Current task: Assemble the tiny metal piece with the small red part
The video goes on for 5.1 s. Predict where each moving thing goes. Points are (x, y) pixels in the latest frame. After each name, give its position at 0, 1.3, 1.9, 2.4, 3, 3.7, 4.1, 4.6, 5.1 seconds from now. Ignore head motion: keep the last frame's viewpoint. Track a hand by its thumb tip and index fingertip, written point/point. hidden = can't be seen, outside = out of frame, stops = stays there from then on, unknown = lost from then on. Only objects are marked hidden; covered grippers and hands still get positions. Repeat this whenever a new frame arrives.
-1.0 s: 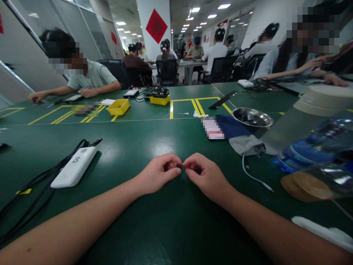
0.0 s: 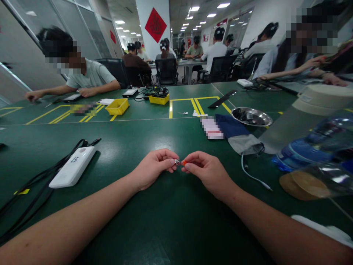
small red part: (184, 163) (183, 164) (183, 166) (182, 168) (181, 177) hidden hidden hidden hidden
left hand: (177, 162)/(178, 160) (179, 168)/(178, 163) (180, 168)/(179, 165) (179, 169)/(181, 167) (182, 174)/(184, 166) (185, 175)/(189, 169) (172, 157)/(176, 157) (179, 172)/(178, 173) (177, 170)/(176, 170)
right hand: (185, 166)/(185, 163) (185, 167)/(184, 164) (183, 169)/(182, 168) (183, 172)/(184, 172) (184, 179)/(176, 172) (184, 175)/(176, 169) (183, 171)/(181, 155) (184, 171)/(179, 164) (183, 173)/(179, 172)

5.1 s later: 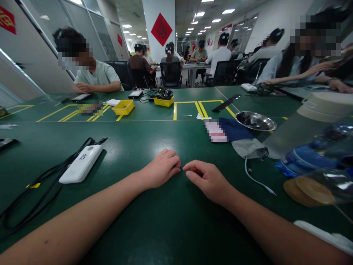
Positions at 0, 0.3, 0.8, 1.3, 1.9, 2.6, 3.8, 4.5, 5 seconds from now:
tiny metal piece with dark body: hidden hidden (118, 140) (166, 142) (173, 154) (182, 171) (181, 163) stops
small red part: hidden hidden (113, 144) (163, 148) (175, 157) (191, 170) (190, 163) stops
left hand: (181, 171)/(180, 171) (146, 145)/(147, 145) (104, 127)/(115, 130) (154, 135)/(163, 139) (177, 159)/(180, 148) (181, 174)/(183, 171) (184, 165)/(185, 159) stops
right hand: (188, 174)/(183, 173) (187, 175)/(184, 176) (188, 177)/(183, 179) (188, 175)/(184, 177) (196, 165)/(191, 162) (194, 172)/(191, 172) (191, 165)/(191, 162) (191, 165)/(190, 159) (193, 162)/(189, 161)

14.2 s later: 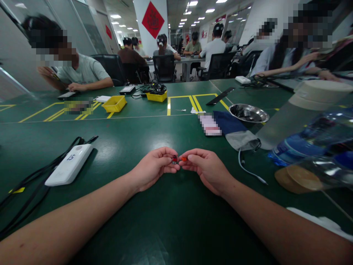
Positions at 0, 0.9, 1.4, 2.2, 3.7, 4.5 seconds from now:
left hand: (174, 160)/(177, 155) (175, 158)/(177, 155) (176, 162)/(178, 154) (173, 160)/(178, 154) (177, 162)/(177, 157) (175, 167)/(178, 164)
right hand: (187, 157)/(184, 157) (187, 157)/(186, 157) (187, 157)/(185, 157) (188, 155)/(185, 157) (184, 163)/(184, 157) (184, 166)/(181, 158)

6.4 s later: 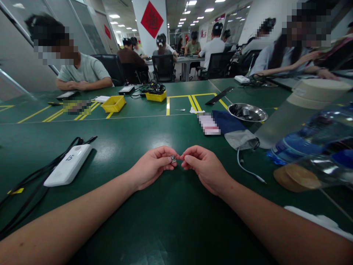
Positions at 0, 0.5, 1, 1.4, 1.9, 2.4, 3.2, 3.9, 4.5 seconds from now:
right hand: (185, 158)/(185, 156) (183, 160)/(183, 156) (185, 159)/(184, 156) (184, 160)/(183, 156) (184, 161)/(183, 157) (184, 160)/(182, 157) (182, 164)/(180, 158) (180, 166)/(179, 161) (182, 162)/(180, 157)

